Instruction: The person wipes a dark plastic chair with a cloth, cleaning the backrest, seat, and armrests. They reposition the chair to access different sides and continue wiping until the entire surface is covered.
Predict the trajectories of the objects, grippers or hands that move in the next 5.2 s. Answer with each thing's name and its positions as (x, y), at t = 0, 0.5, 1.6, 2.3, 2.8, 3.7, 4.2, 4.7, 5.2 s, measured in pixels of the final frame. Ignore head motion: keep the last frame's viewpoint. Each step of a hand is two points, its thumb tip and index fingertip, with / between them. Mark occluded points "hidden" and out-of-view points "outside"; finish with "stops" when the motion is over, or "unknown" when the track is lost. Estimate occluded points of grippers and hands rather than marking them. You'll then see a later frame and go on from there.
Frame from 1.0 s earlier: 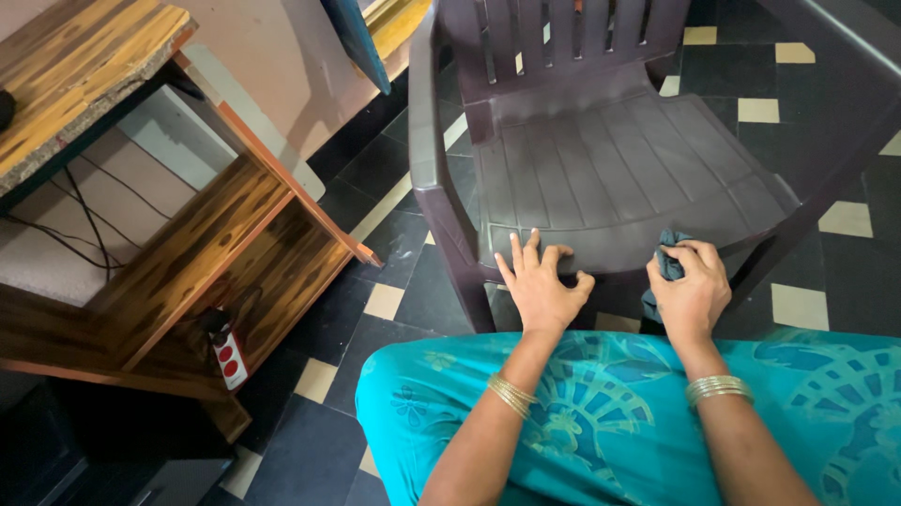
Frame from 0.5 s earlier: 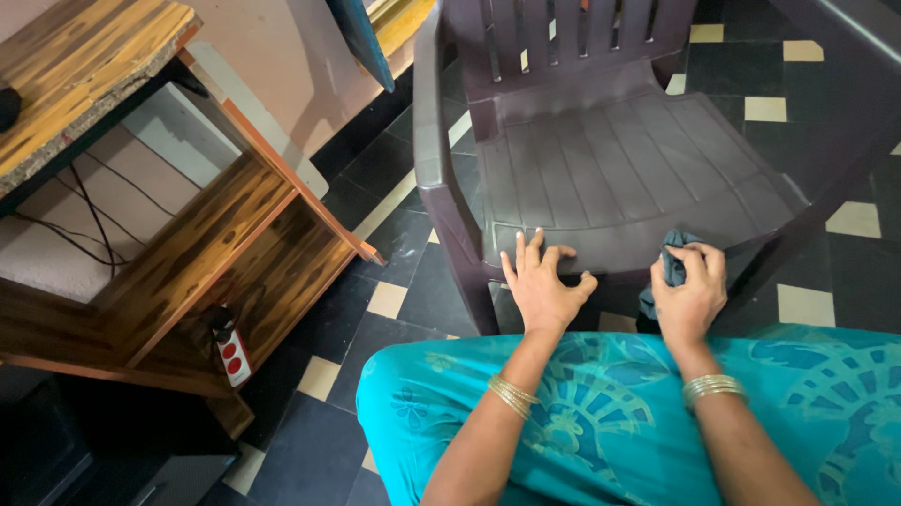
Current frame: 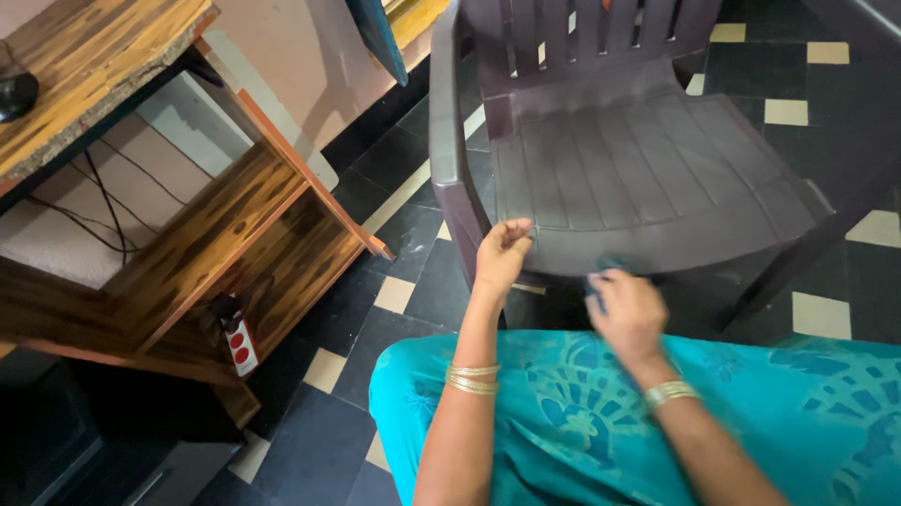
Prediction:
dark grey-blue cloth: (605, 278) (579, 279) (592, 266) (531, 254) (728, 270) (654, 292) (693, 277) (631, 214) (628, 151)
left hand: (528, 241)/(529, 225) (522, 227)/(522, 220) (514, 218)/(514, 215) (513, 216)/(518, 217) (506, 215)/(498, 213) (491, 205)/(499, 194) (554, 228)/(534, 210) (594, 231)/(583, 212) (526, 194)/(503, 188)
right hand: (600, 292)/(604, 280) (568, 291)/(573, 281) (593, 295)/(580, 275) (527, 241)/(535, 243) (731, 181)/(745, 188) (638, 213)/(655, 218) (668, 209)/(688, 213) (651, 162)/(660, 168) (584, 176)/(597, 154)

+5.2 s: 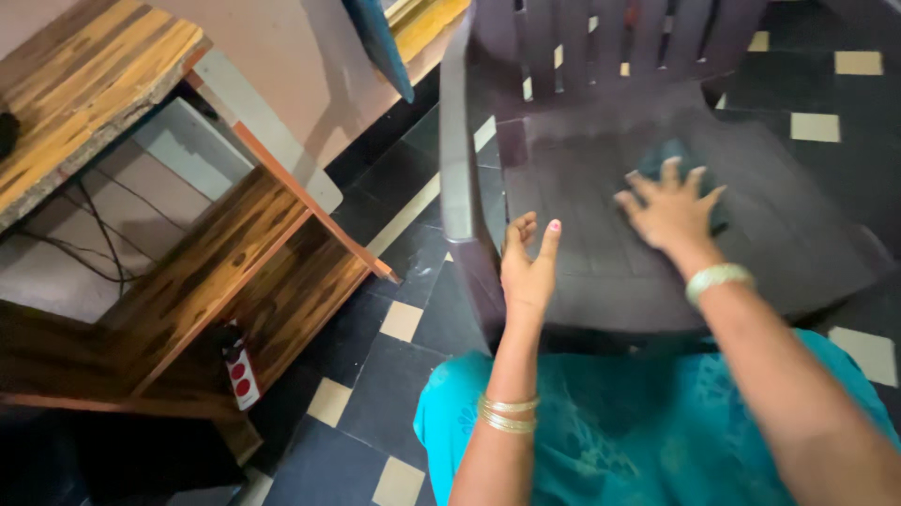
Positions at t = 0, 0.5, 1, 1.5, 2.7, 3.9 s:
dark grey-blue cloth: (673, 176) (531, 191) (827, 218) (680, 256) (811, 356) (899, 321)
left hand: (561, 225)/(534, 214) (544, 202)/(535, 207) (537, 200)/(536, 205) (575, 221)/(563, 222) (786, 320)/(789, 261) (809, 331)/(803, 265)
right hand: (621, 200)/(636, 175) (531, 222)/(527, 194) (760, 238)/(781, 220) (688, 295)/(687, 255) (888, 327)/(868, 323) outside

